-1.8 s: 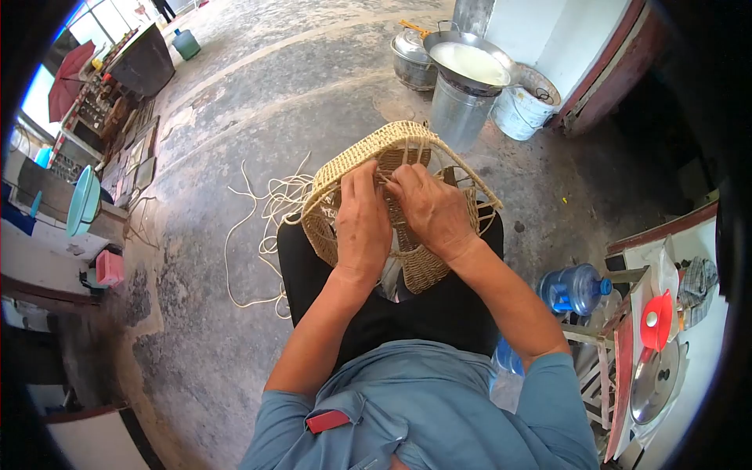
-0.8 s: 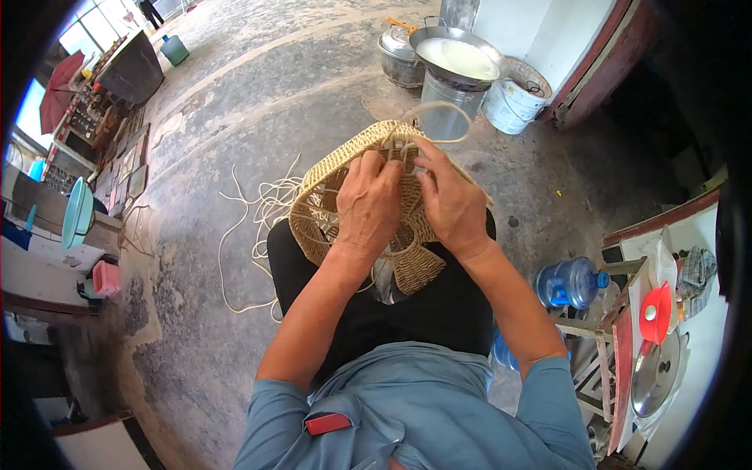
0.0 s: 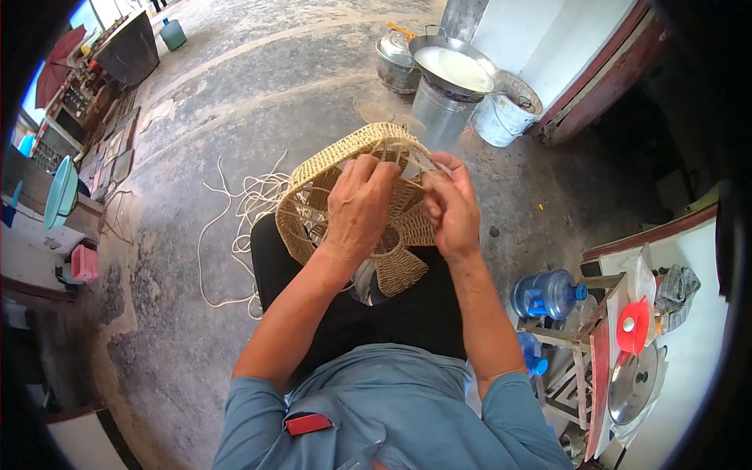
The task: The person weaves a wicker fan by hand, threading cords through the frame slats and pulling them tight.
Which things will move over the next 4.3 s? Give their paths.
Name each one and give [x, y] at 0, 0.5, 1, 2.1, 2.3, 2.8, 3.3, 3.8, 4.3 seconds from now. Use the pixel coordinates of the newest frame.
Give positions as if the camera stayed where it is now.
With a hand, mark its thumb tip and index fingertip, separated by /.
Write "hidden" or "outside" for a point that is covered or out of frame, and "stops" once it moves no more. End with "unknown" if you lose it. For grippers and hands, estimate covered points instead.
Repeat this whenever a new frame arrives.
beige weaving cord: [423, 164] [493, 183] [499, 195] [402, 176] [411, 175] [419, 175] [390, 159] [395, 107] [398, 110]
left hand: [393, 180]/[394, 172] [418, 181]/[412, 178] [424, 177]/[413, 179] [380, 178]/[377, 176] [398, 178]/[398, 165] [415, 170]/[406, 163] [378, 174]/[382, 198] [379, 118]/[390, 128] [380, 175]/[369, 125]
right hand: [433, 176]/[435, 157] [521, 187]/[532, 183] [496, 216]/[503, 207] [420, 176]/[418, 173] [420, 177]/[422, 169] [419, 178]/[424, 173] [413, 194]/[414, 172] [387, 206]/[393, 166] [378, 206]/[388, 168]

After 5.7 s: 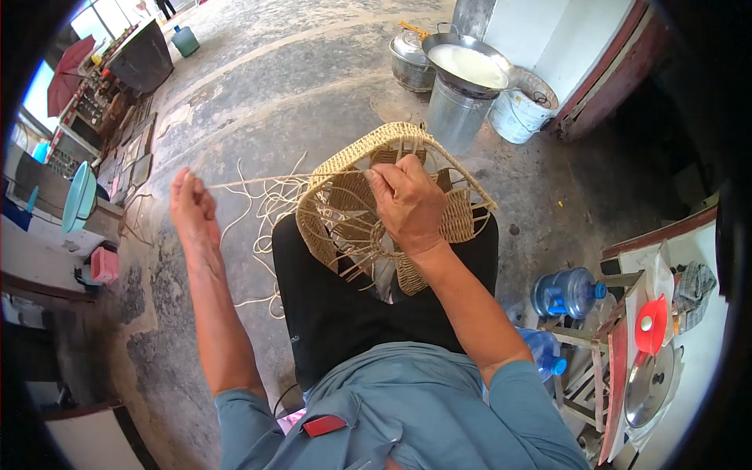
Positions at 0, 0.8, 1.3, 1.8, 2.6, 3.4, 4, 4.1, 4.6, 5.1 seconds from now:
beige weaving cord: [259, 181] [369, 173] [380, 174] [383, 178] [452, 105] [378, 97] [438, 149] [439, 156] [528, 163] [455, 181]
left hand: [187, 172]/[188, 165] [372, 191]/[376, 170] [380, 195]/[384, 169] [372, 199]/[367, 173] [404, 167]/[403, 164] [403, 184]/[411, 165] [403, 174]/[405, 164] [403, 173]/[404, 164] [433, 175]/[429, 172] [440, 172]/[430, 173]
right hand: [372, 177]/[378, 174] [377, 176]/[383, 175] [391, 177]/[392, 170] [392, 190]/[401, 189] [471, 147]/[475, 139] [407, 174]/[429, 117] [439, 163]/[449, 148] [457, 160]/[460, 150] [544, 175]/[545, 171] [459, 194]/[459, 177]

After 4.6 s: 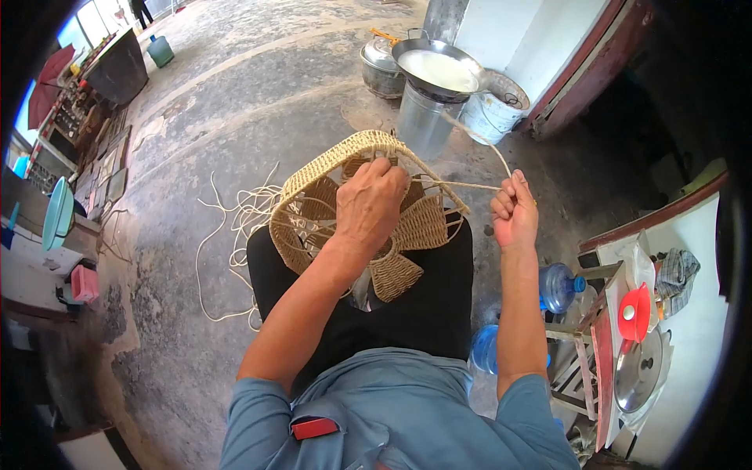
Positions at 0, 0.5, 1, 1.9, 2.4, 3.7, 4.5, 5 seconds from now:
beige weaving cord: [498, 164] [424, 187] [385, 179] [406, 179] [384, 194] [361, 170] [417, 207] [296, 161]
left hand: [402, 183]/[398, 179] [408, 179]/[399, 181] [358, 171]/[354, 168] [391, 188]/[391, 185] [364, 211]/[355, 207] [350, 151]/[368, 149] [363, 175]/[352, 172] [276, 170]/[279, 163]
right hand: [515, 175]/[515, 172] [429, 200]/[429, 183] [411, 180]/[406, 177] [406, 180]/[416, 178] [401, 195]/[409, 178] [359, 218]/[374, 173] [374, 208]/[375, 175] [371, 204]/[377, 173]

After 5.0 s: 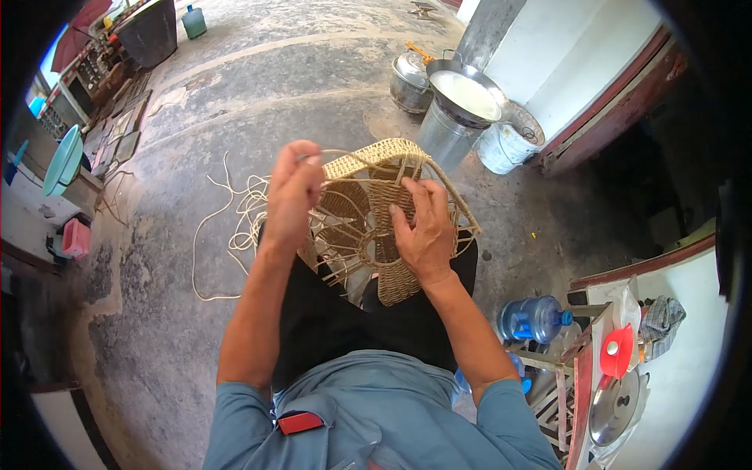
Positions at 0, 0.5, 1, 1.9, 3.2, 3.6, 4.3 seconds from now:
beige weaving cord: [335, 153] [278, 145] [367, 177] [377, 184] [345, 218] [356, 214] [378, 205]
left hand: [314, 157]/[318, 151] [278, 154]/[291, 142] [365, 195]/[361, 175] [369, 204]/[371, 180] [360, 196]/[359, 177] [368, 192]/[366, 176] [376, 199]/[382, 181]
right hand: [396, 208]/[407, 179] [369, 183]/[377, 181] [372, 181]/[380, 183] [382, 189]/[391, 189] [373, 178]/[378, 186] [377, 180]/[382, 189] [390, 182]/[389, 177]

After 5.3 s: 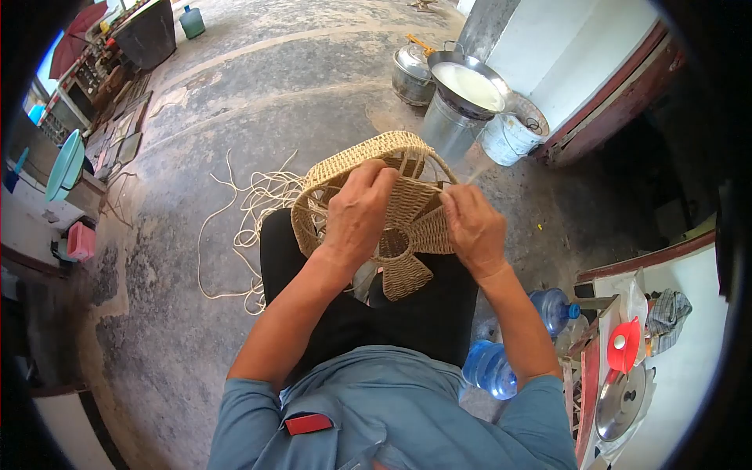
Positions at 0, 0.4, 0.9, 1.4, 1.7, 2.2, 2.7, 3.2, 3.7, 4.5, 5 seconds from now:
woven wicker fan frame: [384, 211] [390, 210] [392, 209] [395, 209] [395, 206] [398, 207] [399, 205] [400, 206] [400, 208] [402, 207] [409, 208]
beige weaving cord: [423, 184] [462, 163] [425, 137] [399, 142] [403, 134] [430, 166] [446, 176] [464, 190] [439, 182] [436, 179] [453, 193]
left hand: [385, 187]/[393, 174] [406, 175]/[403, 171] [408, 171]/[408, 166] [407, 181]/[411, 172] [406, 180]/[409, 172] [404, 181]/[409, 173] [422, 185]/[427, 178] [434, 181]/[430, 181] [435, 182]/[431, 180] [424, 183]/[418, 179] [461, 211]/[449, 210]
right hand: [445, 196]/[453, 197] [470, 171]/[476, 160] [434, 182]/[439, 155] [421, 175]/[441, 139] [425, 174]/[450, 142] [445, 178]/[445, 170] [463, 187]/[466, 185] [471, 202]/[474, 195] [441, 191]/[441, 184] [438, 182]/[445, 176] [438, 191]/[451, 186]

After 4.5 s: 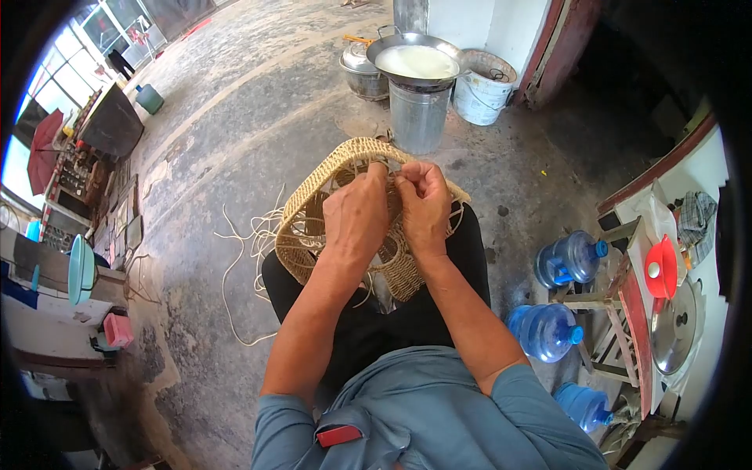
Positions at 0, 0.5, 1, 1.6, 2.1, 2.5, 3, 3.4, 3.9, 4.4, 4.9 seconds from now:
woven wicker fan frame: [370, 215] [373, 215] [372, 215] [371, 217] [371, 214] [370, 213] [370, 215] [366, 217] [366, 217] [364, 219] [354, 223]
beige weaving cord: [394, 175] [412, 184] [387, 167] [382, 165] [398, 174] [406, 176] [389, 182] [364, 188] [356, 173] [353, 175] [348, 176]
left hand: [381, 185]/[375, 183] [420, 202]/[411, 204] [366, 160]/[352, 177] [370, 169]/[368, 171] [381, 195]/[389, 146] [389, 193]/[404, 152] [377, 191]/[374, 182] [359, 200]/[353, 197] [355, 170]/[348, 166] [351, 202]/[330, 149] [350, 187]/[330, 166]
right hand: [397, 177]/[403, 168] [399, 187]/[412, 176] [398, 178]/[408, 177] [395, 178]/[396, 173] [396, 179]/[394, 176] [396, 179]/[395, 179] [397, 178]/[398, 173] [386, 191]/[378, 171] [376, 207]/[364, 175] [368, 207]/[362, 179] [368, 201]/[364, 183]

